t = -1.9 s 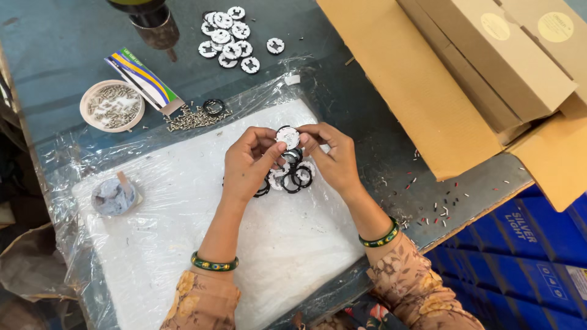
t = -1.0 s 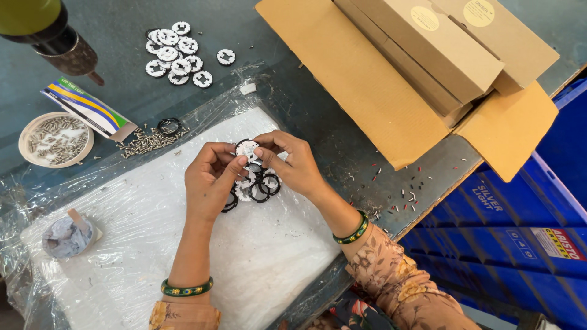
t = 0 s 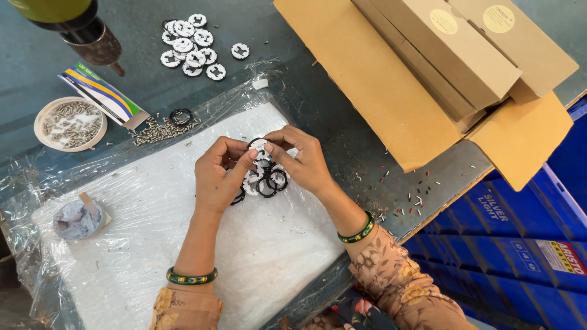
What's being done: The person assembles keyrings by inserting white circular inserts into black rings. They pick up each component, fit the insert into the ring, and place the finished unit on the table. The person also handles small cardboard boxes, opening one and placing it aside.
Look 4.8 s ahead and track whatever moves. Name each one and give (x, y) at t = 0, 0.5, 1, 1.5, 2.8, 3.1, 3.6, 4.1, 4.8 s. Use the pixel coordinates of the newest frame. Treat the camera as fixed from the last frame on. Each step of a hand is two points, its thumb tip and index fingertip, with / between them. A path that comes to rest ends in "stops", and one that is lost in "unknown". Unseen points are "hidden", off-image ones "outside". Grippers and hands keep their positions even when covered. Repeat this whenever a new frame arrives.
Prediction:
white insert with black rim: (260, 148) (261, 150) (258, 140) (262, 136) (251, 154) (250, 154) (249, 155) (251, 156) (266, 135)
left hand: (256, 152)/(249, 151) (255, 153)/(248, 154) (244, 147)/(240, 146) (248, 145)/(243, 142) (251, 149)/(246, 147) (250, 150)/(245, 147) (248, 148)/(244, 147) (248, 150)/(245, 150) (200, 129)/(205, 137)
right hand: (266, 147)/(264, 140) (268, 149)/(268, 144) (261, 147)/(259, 137) (261, 148)/(259, 134) (269, 144)/(266, 140) (267, 144)/(265, 141) (268, 143)/(266, 139) (269, 148)/(268, 140) (270, 133)/(269, 130)

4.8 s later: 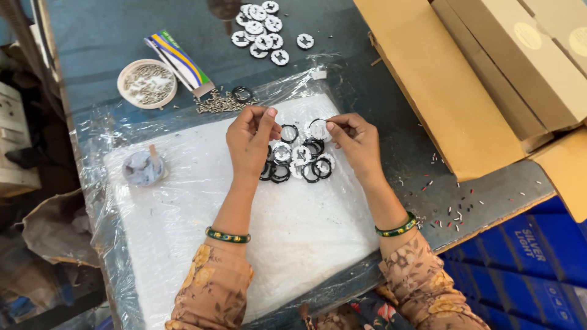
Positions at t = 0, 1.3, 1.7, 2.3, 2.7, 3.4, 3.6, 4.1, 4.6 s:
white insert with black rim: (319, 129) (303, 75) stops
black plastic ring: (242, 93) (247, 94) (269, 92) (307, 112) (299, 119) (292, 122) (294, 125) (264, 149) hidden
left hand: (271, 110)/(273, 118) (211, 96)/(219, 99) (214, 97)/(222, 102) (298, 114)/(293, 103) (307, 125)/(308, 123) (301, 124)/(300, 120) (301, 127)/(301, 122) (272, 150)/(269, 152) (272, 174)/(269, 172)
right hand: (329, 126)/(328, 123) (251, 102)/(248, 94) (270, 99)/(271, 95) (314, 118)/(313, 119) (331, 131)/(331, 122) (446, 268)/(451, 259) (440, 305)/(441, 304) (425, 274)/(427, 278) (366, 177)/(369, 177)

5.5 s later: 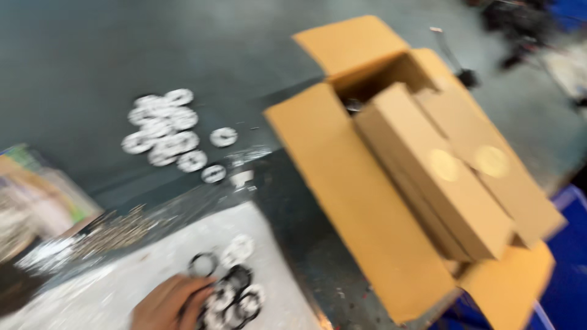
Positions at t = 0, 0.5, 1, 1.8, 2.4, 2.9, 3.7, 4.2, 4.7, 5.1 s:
black plastic ring: hidden hidden (226, 265) (231, 274) (217, 265) (223, 252) (231, 274) (238, 282) stops
left hand: (205, 277)/(203, 270) (228, 266)/(226, 263) (226, 267)/(226, 259) (231, 278)/(230, 267) (213, 266)/(215, 256) (209, 253)/(220, 248) (220, 274)/(227, 269) (235, 286)/(235, 275) (230, 288)/(235, 276) (218, 283)/(232, 273)
right hand: (326, 278)/(332, 271) outside outside/(372, 329) outside (412, 315)/(433, 305) outside (239, 292)/(241, 268) (224, 315)/(245, 273) (232, 305)/(246, 275) (248, 292)/(249, 271)

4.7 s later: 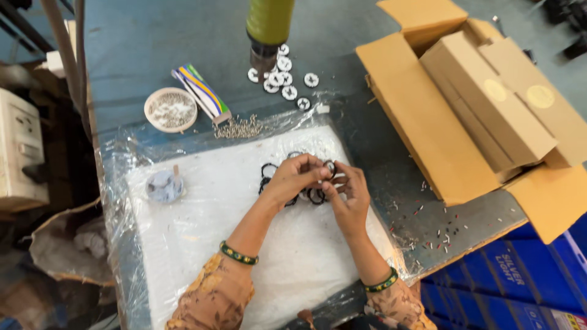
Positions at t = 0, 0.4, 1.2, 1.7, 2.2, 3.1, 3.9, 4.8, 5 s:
black plastic ring: (328, 170) (327, 169) (328, 170) (320, 173) (325, 182) (276, 126) (288, 136) (291, 148) (291, 147)
white circular insert: hidden hidden hidden hidden hidden hidden (352, 162) (352, 198) (349, 209)
left hand: (324, 170)/(325, 168) (317, 165)/(323, 166) (324, 177)/(332, 159) (309, 161)/(330, 170) (314, 167)/(331, 179) (268, 130)/(275, 122) (279, 140)/(285, 130) (283, 149)/(289, 140) (281, 147)/(288, 139)
right hand: (324, 183)/(336, 163) (336, 176)/(337, 164) (338, 180)/(337, 168) (326, 190)/(339, 171) (314, 195)/(331, 173) (368, 169)/(368, 161) (351, 164)/(355, 155) (353, 203)/(356, 193) (361, 215)/(353, 208)

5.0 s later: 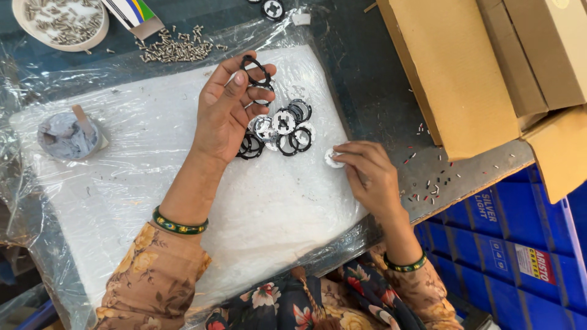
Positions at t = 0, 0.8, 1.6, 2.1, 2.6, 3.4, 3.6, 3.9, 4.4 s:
black plastic ring: (256, 72) (255, 72) (265, 78) (306, 114) (309, 114) (313, 116) (313, 115) (311, 112) (308, 110)
white circular insert: (335, 158) (331, 160) (333, 166) (339, 123) (315, 118) (315, 118) (314, 117) (312, 113) (308, 111)
left hand: (240, 73)/(251, 57) (241, 75)/(251, 58) (260, 89)/(268, 64) (295, 129)/(307, 91) (297, 130)/(306, 94) (298, 133)/(308, 101) (299, 129)/(310, 100) (304, 116)/(310, 98) (302, 110)/(306, 96)
right hand: (349, 165)/(339, 157) (351, 169)/(351, 152) (331, 182)/(336, 154) (329, 137)/(346, 107) (297, 136)/(321, 101) (298, 139)/(323, 102) (296, 136)/(325, 101) (294, 123)/(320, 105) (317, 110)/(320, 99)

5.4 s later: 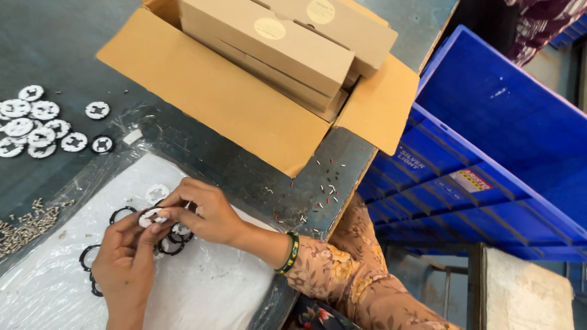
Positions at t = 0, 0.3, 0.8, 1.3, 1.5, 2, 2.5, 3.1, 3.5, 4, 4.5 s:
black plastic ring: (153, 217) (151, 219) (151, 222) (142, 228) (147, 227) (151, 226) (158, 227) (163, 231) (169, 231) stops
white circular insert: (153, 218) (151, 220) (151, 223) (142, 229) (147, 228) (151, 227) (159, 228) (164, 232) (169, 232) stops
left hand: (154, 228)/(143, 216) (151, 229)/(137, 224) (154, 232)/(140, 227) (152, 233)/(137, 223) (156, 232)/(139, 218) (160, 232)/(143, 216) (153, 231)/(148, 215) (155, 230)/(154, 225) (160, 233)/(158, 228) (157, 231)/(150, 228) (163, 231)/(155, 227)
right hand: (165, 213)/(164, 207) (163, 220)/(162, 209) (161, 220)/(165, 215) (159, 223)/(159, 220) (160, 224)/(155, 213) (160, 224)/(160, 217) (162, 221)/(161, 216) (163, 224)/(168, 219) (165, 225)/(174, 221) (163, 226)/(165, 222) (162, 223)/(166, 221)

